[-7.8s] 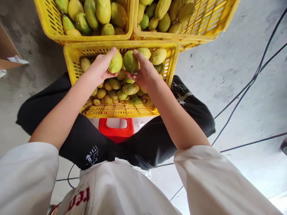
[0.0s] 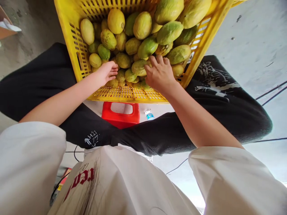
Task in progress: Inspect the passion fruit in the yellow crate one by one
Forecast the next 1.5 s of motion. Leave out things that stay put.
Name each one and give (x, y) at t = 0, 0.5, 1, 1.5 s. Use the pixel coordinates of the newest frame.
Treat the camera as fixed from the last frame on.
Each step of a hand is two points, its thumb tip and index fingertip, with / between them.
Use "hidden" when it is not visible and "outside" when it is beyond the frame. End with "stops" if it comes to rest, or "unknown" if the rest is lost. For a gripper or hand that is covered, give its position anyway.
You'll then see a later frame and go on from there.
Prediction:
right hand: (138, 71)/(141, 68) (133, 69)/(135, 60) (136, 75)/(137, 58) (134, 69)/(133, 65)

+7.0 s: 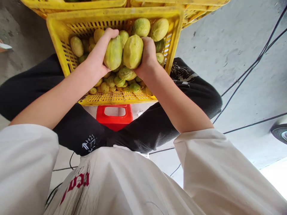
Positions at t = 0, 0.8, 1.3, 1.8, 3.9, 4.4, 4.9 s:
wrinkled light green passion fruit: (113, 53) (112, 50) (110, 47) (108, 44) (106, 41) (108, 41) (110, 41)
large yellowish passion fruit: hidden (135, 47) (136, 46) (139, 36) hidden hidden (131, 45)
left hand: (117, 29)/(118, 37) (115, 22)/(115, 28) unknown

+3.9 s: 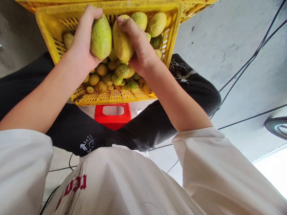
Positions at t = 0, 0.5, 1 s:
left hand: (99, 8)/(107, 15) (93, 8)/(111, 17) (99, 9)/(113, 21)

